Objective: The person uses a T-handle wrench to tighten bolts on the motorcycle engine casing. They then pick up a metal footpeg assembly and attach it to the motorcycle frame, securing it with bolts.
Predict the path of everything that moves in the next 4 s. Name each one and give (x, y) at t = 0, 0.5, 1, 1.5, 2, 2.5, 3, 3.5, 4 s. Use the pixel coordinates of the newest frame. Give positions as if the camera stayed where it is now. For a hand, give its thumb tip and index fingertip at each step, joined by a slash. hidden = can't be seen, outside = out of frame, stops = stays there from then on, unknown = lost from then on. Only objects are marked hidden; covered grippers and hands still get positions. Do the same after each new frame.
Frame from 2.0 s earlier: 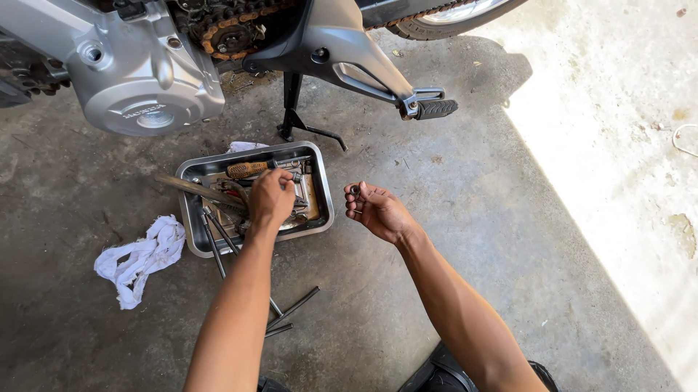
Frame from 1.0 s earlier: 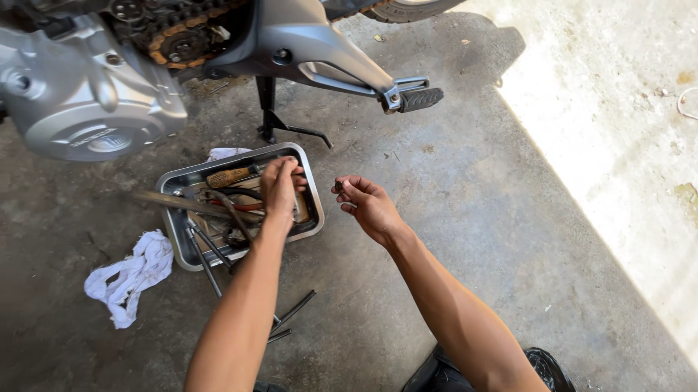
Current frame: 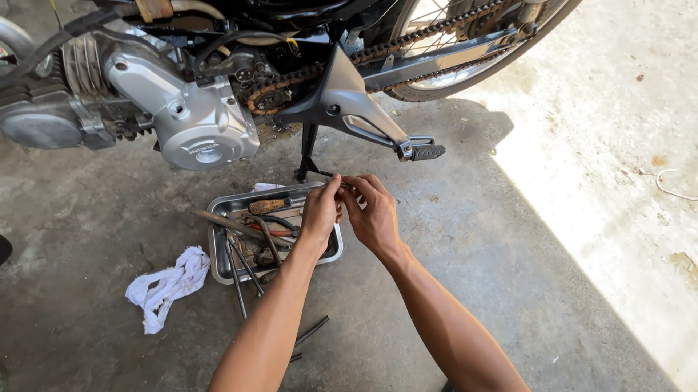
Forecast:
silver footpeg bracket assembly: (351, 111) (351, 111) (351, 111) (352, 115) (372, 107) (376, 85) (382, 89) stops
metal bolt: (342, 187) (341, 191) (353, 177) hidden hidden hidden hidden hidden hidden
left hand: (339, 175)/(346, 195) (328, 177)/(347, 189) (339, 159)/(360, 160) (304, 114)/(295, 112) (324, 108)/(311, 104) (320, 86)/(320, 139) (310, 127)/(332, 127) (325, 124)/(329, 130) (330, 124)/(331, 129)
right hand: (343, 189)/(341, 180) (341, 194)/(353, 167) (363, 183)/(368, 178) (429, 147)/(410, 166) (446, 117)/(441, 135) (465, 49)/(459, 68) (473, 55)/(465, 74) (484, 100)/(472, 101) (389, 131)/(391, 133)

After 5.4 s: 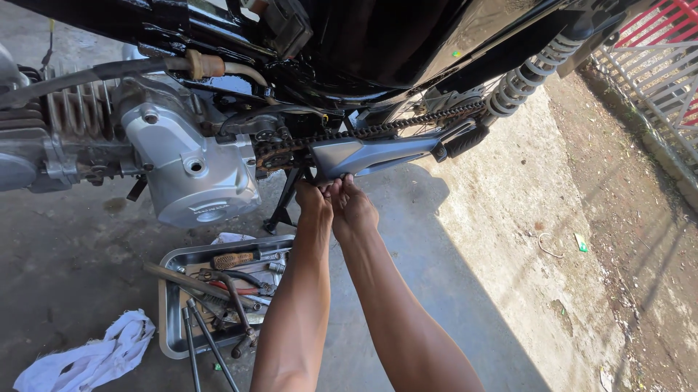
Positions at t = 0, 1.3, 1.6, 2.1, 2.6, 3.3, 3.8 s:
right hand: (348, 178)/(346, 183) (348, 179)/(331, 193) (340, 183)/(342, 194) (344, 180)/(331, 191) (345, 184)/(330, 199) (343, 180)/(343, 182) (341, 180)/(331, 188)

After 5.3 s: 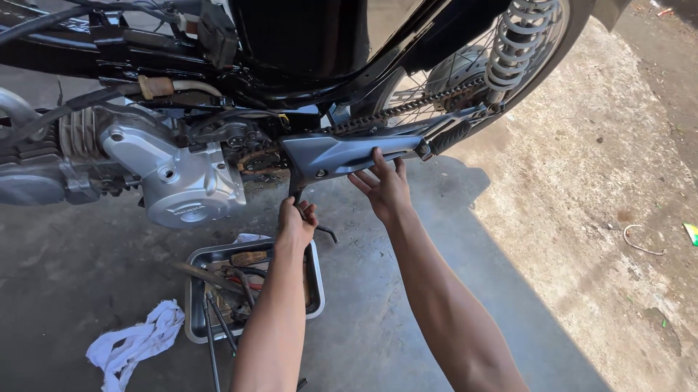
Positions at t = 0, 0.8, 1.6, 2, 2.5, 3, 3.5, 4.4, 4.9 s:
left hand: (292, 199)/(305, 204) (301, 197)/(297, 195) (307, 182)/(297, 182) (308, 180)/(297, 177) (310, 181)/(304, 185) (319, 182)/(316, 191) (308, 186)/(314, 187) (309, 185)/(317, 188) (313, 184)/(316, 189)
right hand: (377, 148)/(393, 154) (377, 144)/(401, 144) (377, 139)/(401, 139) (376, 140)/(399, 139) (378, 140)/(399, 141) stops

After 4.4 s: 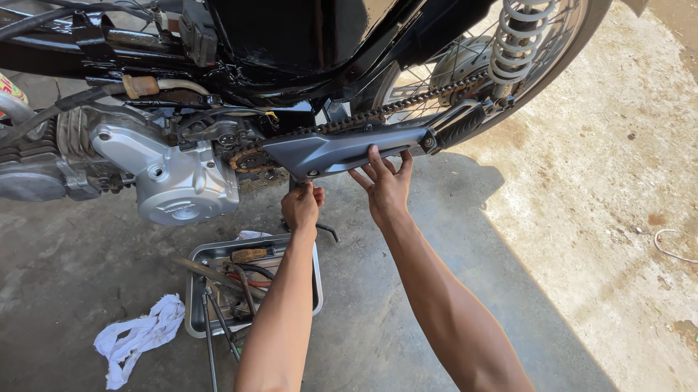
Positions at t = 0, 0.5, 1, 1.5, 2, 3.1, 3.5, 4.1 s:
left hand: (309, 184)/(317, 188) (314, 184)/(317, 189) (312, 184)/(313, 187) (267, 156)/(281, 167) (270, 119)/(282, 158) (269, 121)/(280, 155) (274, 121)/(283, 153) (272, 124)/(286, 160)
right hand: (372, 144)/(399, 144) (372, 145)/(399, 146) (374, 144)/(400, 144) (373, 143)/(400, 143) (370, 143)/(397, 140) (305, 181)/(305, 188) (310, 183)/(294, 188) (311, 183)/(306, 190)

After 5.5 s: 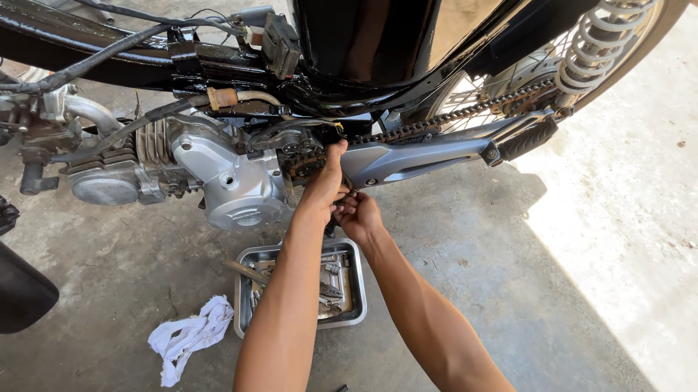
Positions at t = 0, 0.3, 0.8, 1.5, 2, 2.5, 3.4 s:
right hand: (358, 196)/(354, 195) (362, 192)/(351, 195) (358, 194)/(354, 198) (361, 193)/(353, 198) (353, 192)/(353, 190) (355, 188)/(354, 188) (423, 185)/(401, 186)

